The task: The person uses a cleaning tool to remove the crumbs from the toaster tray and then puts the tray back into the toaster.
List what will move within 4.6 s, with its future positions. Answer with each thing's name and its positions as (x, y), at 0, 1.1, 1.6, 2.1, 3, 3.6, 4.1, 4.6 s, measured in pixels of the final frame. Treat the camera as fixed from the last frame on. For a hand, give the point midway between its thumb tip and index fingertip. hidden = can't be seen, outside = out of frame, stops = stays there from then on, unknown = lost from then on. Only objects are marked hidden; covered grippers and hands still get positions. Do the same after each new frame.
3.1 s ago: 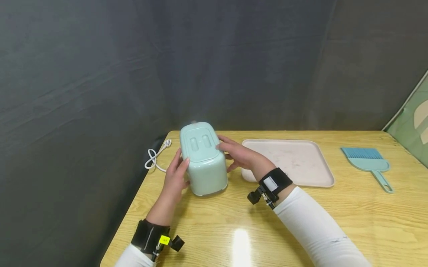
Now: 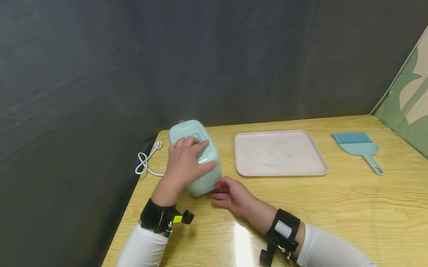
right hand: (223, 185) (220, 188) (219, 189) (219, 189) (223, 194) (225, 197) (224, 196) (225, 193)

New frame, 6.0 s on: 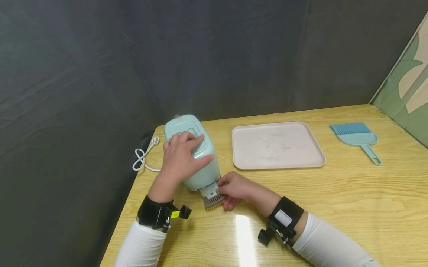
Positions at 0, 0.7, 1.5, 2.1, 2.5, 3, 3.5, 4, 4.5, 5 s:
metal crumb tray: (211, 194) (212, 197) (214, 200) (217, 201) (217, 201) (219, 202) (220, 203) (221, 204) (223, 206) (225, 208)
right hand: (220, 192) (223, 197) (227, 202) (230, 206) (231, 206) (234, 208) (236, 209) (237, 211) (241, 213) (243, 214)

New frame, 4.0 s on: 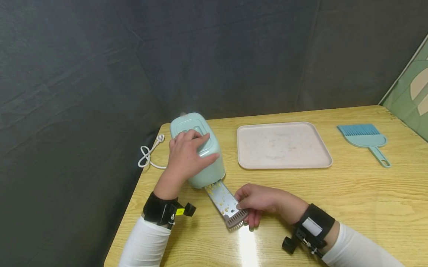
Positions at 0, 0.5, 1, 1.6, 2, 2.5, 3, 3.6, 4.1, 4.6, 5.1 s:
metal crumb tray: (225, 203) (227, 205) (229, 207) (231, 207) (234, 208) (238, 206) (246, 193) (254, 177) (256, 160) (256, 154) (254, 150)
right hand: (241, 210) (245, 212) (247, 214) (251, 213) (255, 213) (258, 209) (267, 198) (273, 183) (272, 170) (270, 165) (268, 163)

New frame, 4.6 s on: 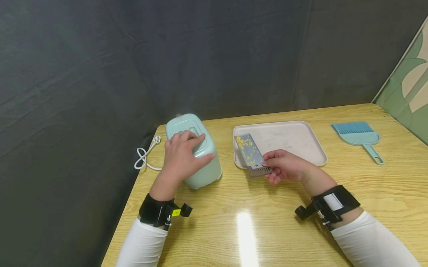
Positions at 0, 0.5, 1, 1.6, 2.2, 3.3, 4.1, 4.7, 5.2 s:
metal crumb tray: (251, 154) (250, 150) (248, 146) (247, 144) (247, 142) (249, 139) (244, 144) stops
left hand: (214, 145) (214, 145) (214, 145) (214, 146) (212, 134) (242, 158) (248, 160) (248, 159) (245, 158)
right hand: (266, 165) (263, 162) (262, 158) (258, 156) (258, 155) (260, 152) (254, 157) stops

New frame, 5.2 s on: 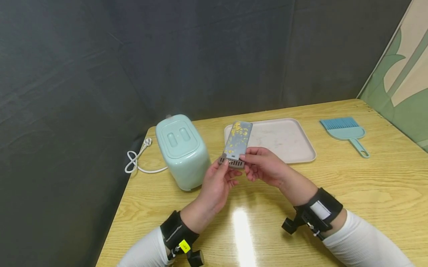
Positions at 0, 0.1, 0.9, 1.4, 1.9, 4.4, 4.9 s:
metal crumb tray: (237, 144) (238, 144) (239, 145) (240, 144) (242, 146) (247, 150) (247, 150)
right hand: (245, 158) (244, 158) (243, 161) (249, 165) (282, 143) unknown

